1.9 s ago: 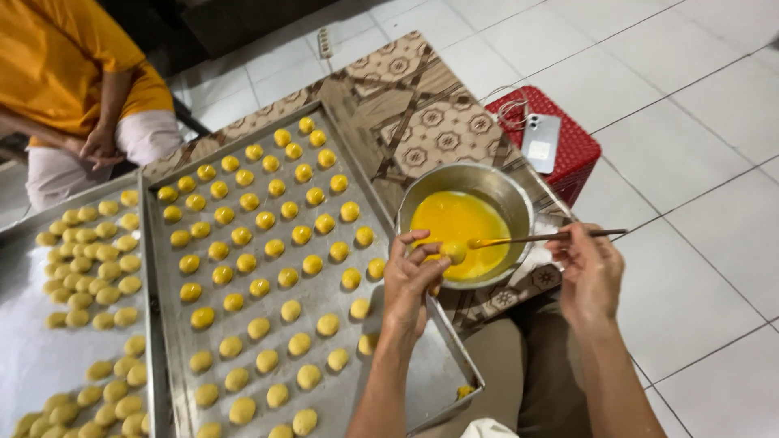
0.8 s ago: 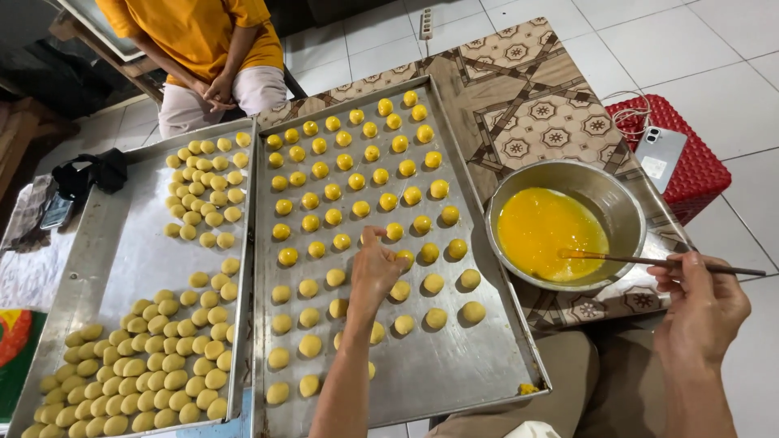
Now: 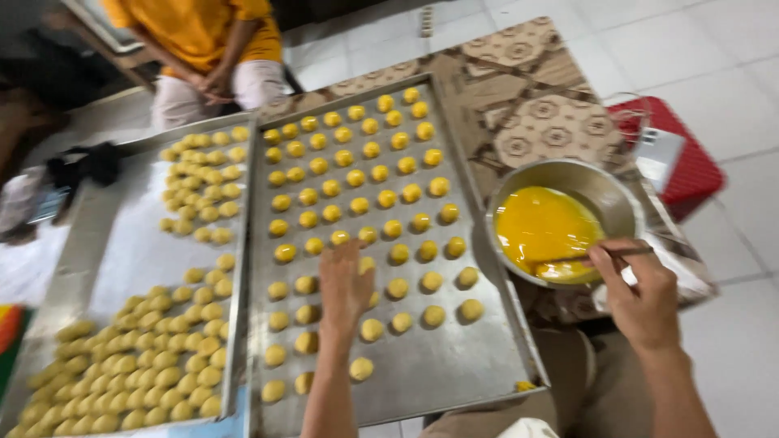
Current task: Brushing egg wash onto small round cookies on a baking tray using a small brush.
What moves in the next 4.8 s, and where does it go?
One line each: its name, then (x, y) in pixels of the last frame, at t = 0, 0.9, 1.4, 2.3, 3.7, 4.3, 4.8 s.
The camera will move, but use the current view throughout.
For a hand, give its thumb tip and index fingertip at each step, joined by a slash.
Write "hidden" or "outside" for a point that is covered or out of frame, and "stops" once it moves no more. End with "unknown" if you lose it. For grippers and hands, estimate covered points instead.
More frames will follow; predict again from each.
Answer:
small wooden-handled brush: (589, 257) (611, 251) (661, 260) (644, 261) (653, 276) (654, 272) (663, 268)
small round yellow cookie: (366, 265) (450, 232) (548, 248) (548, 252) (552, 253) (547, 249) (541, 250)
left hand: (366, 270)/(365, 245) (457, 249)/(445, 212) (552, 264)/(540, 223) (550, 272)/(540, 229) (555, 268)/(537, 226) (549, 263)/(529, 227) (545, 261)/(527, 228)
right hand: (596, 255)/(597, 248) (623, 244)/(608, 246) (699, 261)/(683, 263) (683, 255)/(668, 259) (690, 276)/(682, 275) (689, 274)/(678, 272) (692, 263)/(674, 265)

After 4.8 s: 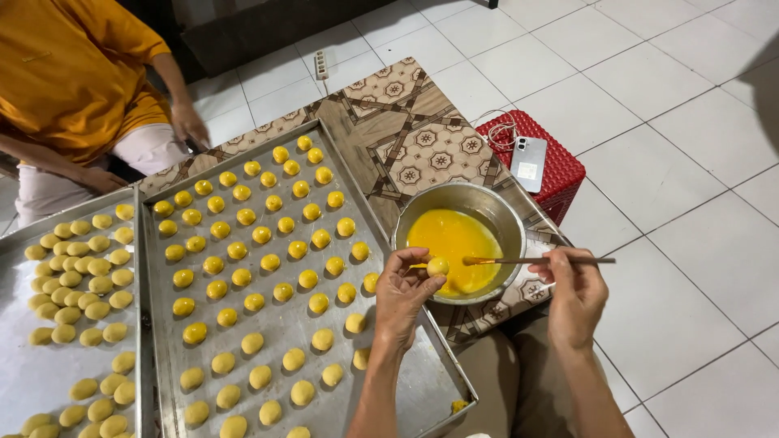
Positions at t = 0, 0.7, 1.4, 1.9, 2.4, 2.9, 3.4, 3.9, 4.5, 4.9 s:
small wooden-handled brush: (538, 260) (533, 264) (528, 260) (532, 260) (537, 264) (539, 265) (537, 266) (526, 266) (498, 273) (525, 261)
left hand: (444, 277)/(424, 250) (455, 285)/(433, 252) (448, 280)/(434, 251) (441, 277)/(423, 245) (444, 284)/(422, 246) (443, 282)/(420, 245) (442, 282)/(417, 245) (434, 277)/(408, 244) stops
right hand: (556, 251)/(545, 256) (561, 257)/(549, 260) (555, 252)/(544, 257) (557, 252)/(546, 257) (562, 260)/(554, 258) (561, 263)/(557, 256) (560, 264)/(557, 259) (541, 265)/(532, 261) (498, 268)/(494, 274) (532, 251)/(522, 258)

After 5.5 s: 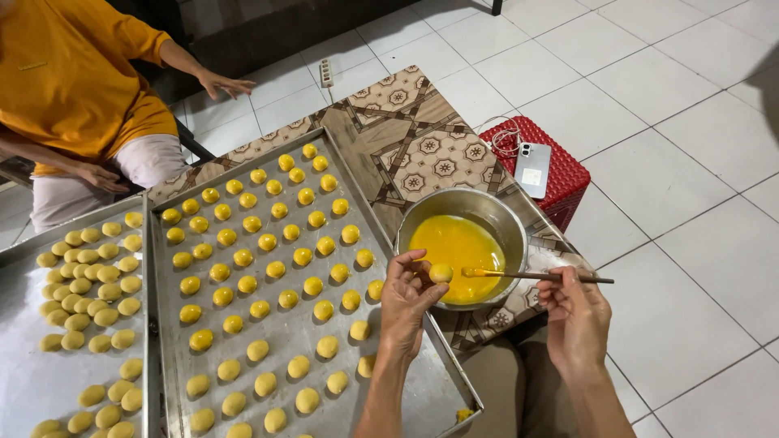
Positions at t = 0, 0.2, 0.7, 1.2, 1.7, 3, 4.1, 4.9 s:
right hand: (565, 272)/(552, 272) (567, 271)/(552, 273) (562, 271)/(552, 270) (566, 273)/(560, 268) (568, 272)/(561, 268) (572, 274)/(565, 271) (565, 281)/(559, 278) (574, 278)/(570, 274)

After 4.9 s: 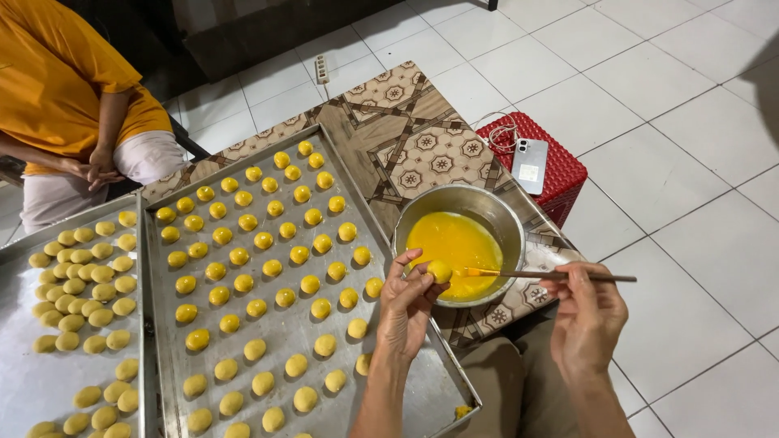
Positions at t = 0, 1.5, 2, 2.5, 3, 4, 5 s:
small wooden-handled brush: (547, 275) (564, 275) (547, 266) (538, 261) (534, 258) (516, 250) (511, 253)
small round yellow cookie: (438, 271) (382, 266) (285, 318) (300, 327) (292, 324) stops
small round yellow cookie: (254, 349) (254, 349) (254, 349) hidden hidden hidden (268, 320)
left hand: (431, 277)/(416, 251) (372, 278)/(358, 255) (279, 321)/(264, 300) (297, 325)/(284, 299) (265, 318)/(259, 298) (257, 345)/(256, 300) (270, 329)/(253, 299)
right hand: (571, 273)/(567, 268) (582, 271)/(580, 272) (562, 258)/(554, 262) (556, 252)/(551, 258) (555, 249)/(550, 254) (520, 245)/(520, 241) (523, 241)/(517, 244)

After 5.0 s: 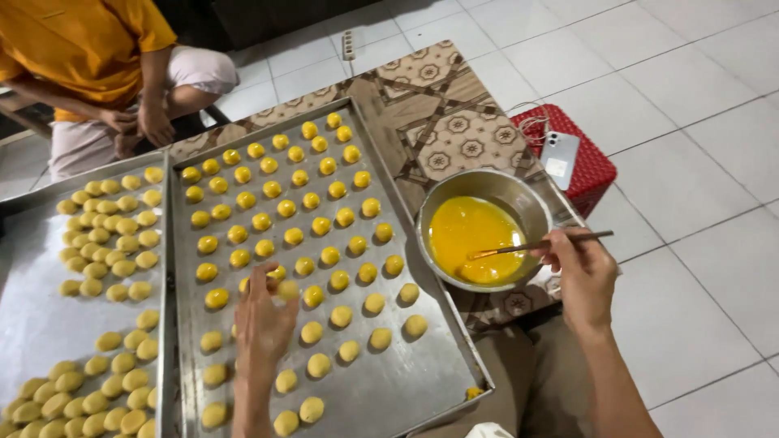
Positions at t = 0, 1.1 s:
small wooden-handled brush: (540, 245) (565, 259)
small round yellow cookie: (287, 290) (477, 257)
left hand: (291, 297)/(276, 267) (480, 271)/(468, 232)
right hand: (555, 234)/(548, 236) (592, 253)/(586, 253)

